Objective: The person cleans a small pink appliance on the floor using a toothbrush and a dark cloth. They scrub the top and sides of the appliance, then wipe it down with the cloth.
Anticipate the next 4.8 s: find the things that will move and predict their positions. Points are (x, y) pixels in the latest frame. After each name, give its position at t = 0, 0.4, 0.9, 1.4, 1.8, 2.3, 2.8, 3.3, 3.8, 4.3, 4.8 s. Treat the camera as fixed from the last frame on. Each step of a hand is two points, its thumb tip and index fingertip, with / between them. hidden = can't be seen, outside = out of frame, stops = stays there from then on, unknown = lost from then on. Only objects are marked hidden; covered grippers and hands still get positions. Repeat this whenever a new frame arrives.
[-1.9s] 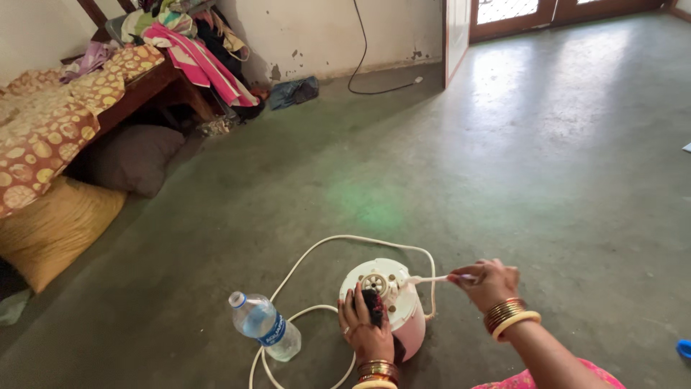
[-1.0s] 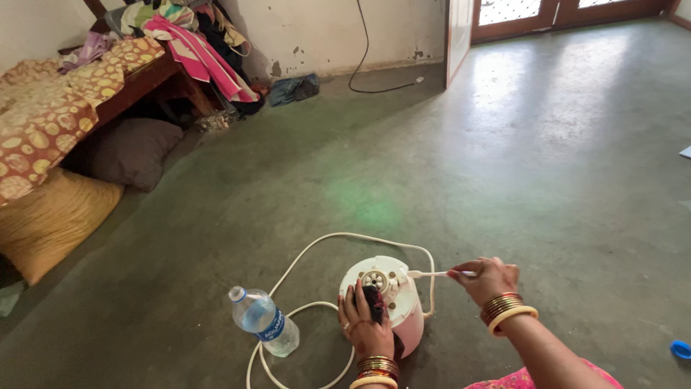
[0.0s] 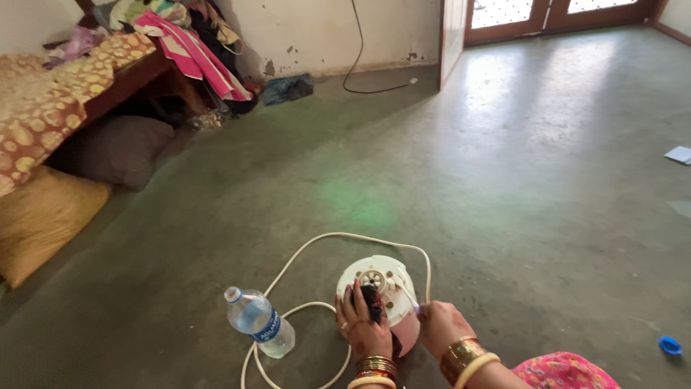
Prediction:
white and purple toothbrush: (417, 308) (414, 300) (416, 295) (419, 297) (423, 305) (430, 306) (426, 297) (447, 290) (455, 296) (442, 311) (427, 342)
dark cloth: (375, 310) (375, 311) (376, 309) (376, 307) (374, 306) (389, 295) (379, 288) (383, 276) (383, 305) (379, 366) (387, 344)
left hand: (382, 304)/(356, 280) (381, 303)/(355, 280) (385, 309)/(357, 280) (382, 301)/(356, 278) (377, 299)/(354, 279) (392, 287)/(374, 260) (380, 276)/(365, 260) (410, 274)/(401, 254) (414, 318)/(413, 289) (368, 339)/(369, 312) (382, 306)/(363, 271)
right hand: (420, 314)/(420, 315) (419, 310)/(420, 308) (423, 308)/(423, 307) (427, 306)/(429, 304) (434, 316)/(431, 314) (440, 309)/(437, 307) (432, 301)/(430, 298) (455, 300)/(449, 298) (462, 302)/(454, 301) (450, 316)/(442, 314) (433, 359)/(428, 348)

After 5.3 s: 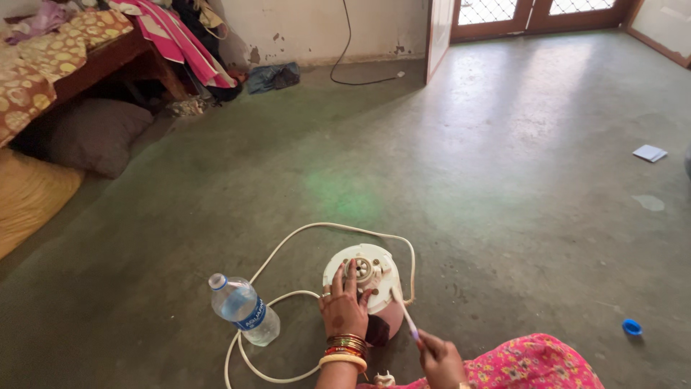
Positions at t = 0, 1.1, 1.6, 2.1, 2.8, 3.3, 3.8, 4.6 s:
pink and white mixer grinder base: (367, 295) (368, 297) (366, 297) (367, 292) (356, 281) (368, 279) stops
white and purple toothbrush: (413, 330) (395, 353) (405, 331) (423, 307) (394, 297) (403, 302) (394, 284) (404, 255)
dark cloth: (376, 327) (373, 331) (372, 335) (367, 330) (327, 292) (361, 294) (356, 290) (351, 295)
left hand: (371, 291)/(351, 259) (371, 294)/(352, 262) (370, 293)/(351, 261) (381, 279)/(342, 251) (343, 248)/(323, 235) (362, 245)/(357, 241) (361, 242)/(356, 238) (359, 250)/(355, 246)
right hand: (419, 343)/(416, 336) (405, 363)/(400, 351) (409, 345)/(402, 346) (427, 312)/(417, 319) (399, 295)/(390, 302) (405, 301)/(395, 306) (403, 285)/(397, 285) (401, 251)/(412, 250)

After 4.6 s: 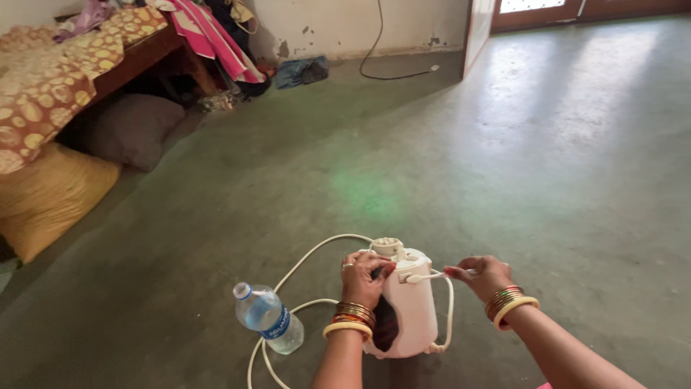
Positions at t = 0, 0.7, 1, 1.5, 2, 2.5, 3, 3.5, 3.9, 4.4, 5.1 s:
white and purple toothbrush: (444, 274) (433, 282) (412, 311) (436, 318) (430, 307) (445, 294) (447, 287) (433, 290) (443, 288) (440, 291) (447, 279)
left hand: (394, 269)/(390, 263) (385, 254)/(388, 261) (368, 250)/(392, 263) (396, 262)/(389, 261) (398, 266)/(393, 263) (399, 268)/(391, 266) (398, 275)/(391, 269) stops
right hand: (440, 270)/(453, 269) (437, 285)/(442, 297) (421, 315)/(430, 322) (444, 326)/(449, 322) (441, 315)/(447, 315) (448, 295)/(458, 291) (449, 291)/(459, 285) (439, 294)/(449, 286) (444, 292)/(454, 286) (443, 296)/(455, 290) (448, 282)/(460, 279)

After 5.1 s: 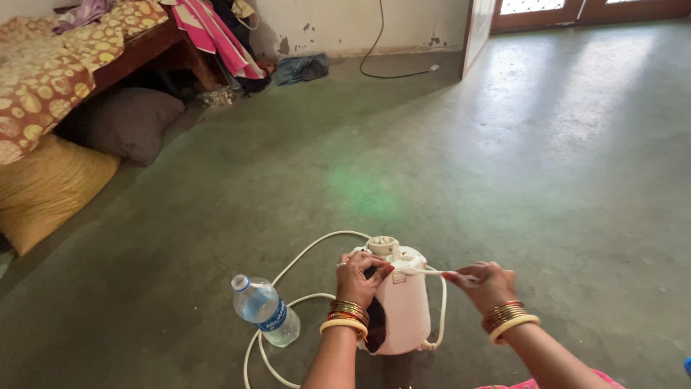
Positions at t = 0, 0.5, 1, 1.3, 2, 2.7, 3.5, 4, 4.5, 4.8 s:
white and purple toothbrush: (444, 273) (442, 280) (442, 288) (442, 292) (428, 272) (429, 266) (441, 284) (425, 315) stops
right hand: (446, 276)/(457, 274) (441, 285)/(453, 280) (448, 290)/(456, 293) (445, 294)/(455, 293) (429, 273)/(441, 266) (435, 266)/(447, 262) (446, 286)/(455, 288) (429, 323)/(431, 322) (432, 324)/(430, 322) (433, 328)/(430, 326)

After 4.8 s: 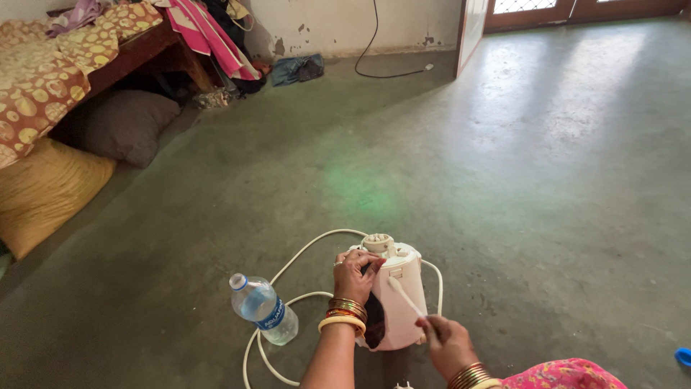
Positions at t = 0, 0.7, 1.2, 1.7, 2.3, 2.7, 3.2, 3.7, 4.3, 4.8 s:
white and purple toothbrush: (420, 316) (398, 302) (437, 254) (398, 288) (410, 257) (401, 271) (420, 284) (387, 294) (476, 253) (420, 286)
dark cloth: (374, 317) (378, 316) (399, 290) (396, 309) (404, 294) (396, 298) (422, 316) (392, 287) (438, 276) (416, 297)
left hand: (384, 262)/(379, 259) (396, 276)/(381, 265) (392, 275)/(385, 262) (388, 275)/(381, 261) (384, 261)/(385, 252) (386, 260)/(383, 250) (377, 252)/(379, 250) (362, 240)/(384, 246) (388, 276)/(384, 244) (393, 281)/(384, 242)
right hand: (427, 324)/(423, 322) (383, 318)/(389, 315) (423, 264)/(427, 257) (409, 300)/(403, 279) (409, 272)/(410, 254) (404, 287)/(399, 260) (417, 297)/(405, 281) (401, 303)/(385, 293) (459, 270)/(447, 257) (421, 307)/(415, 286)

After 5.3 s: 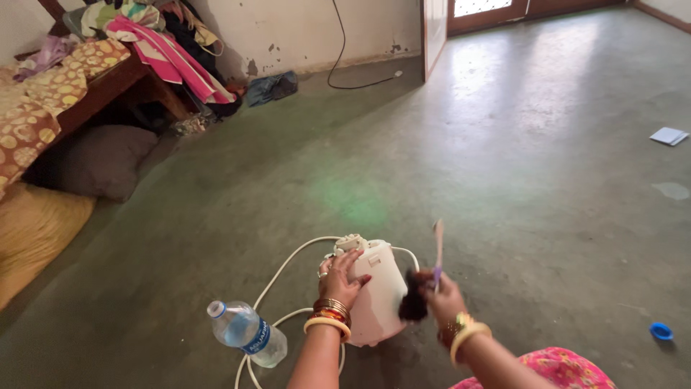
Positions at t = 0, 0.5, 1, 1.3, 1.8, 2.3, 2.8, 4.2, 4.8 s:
white and purple toothbrush: (438, 267) (393, 318) (433, 327) (406, 331) (409, 333) (413, 334) (416, 329) (424, 333) (436, 326)
dark cloth: (415, 298) (388, 327) (404, 364) stops
right hand: (422, 290)/(416, 274) (404, 336)/(390, 314) (430, 337)/(426, 342) (412, 342)/(404, 344) (412, 336)/(412, 367) (413, 336)/(408, 368) (414, 330)/(412, 362) (425, 333)/(420, 369) (439, 334)/(433, 365)

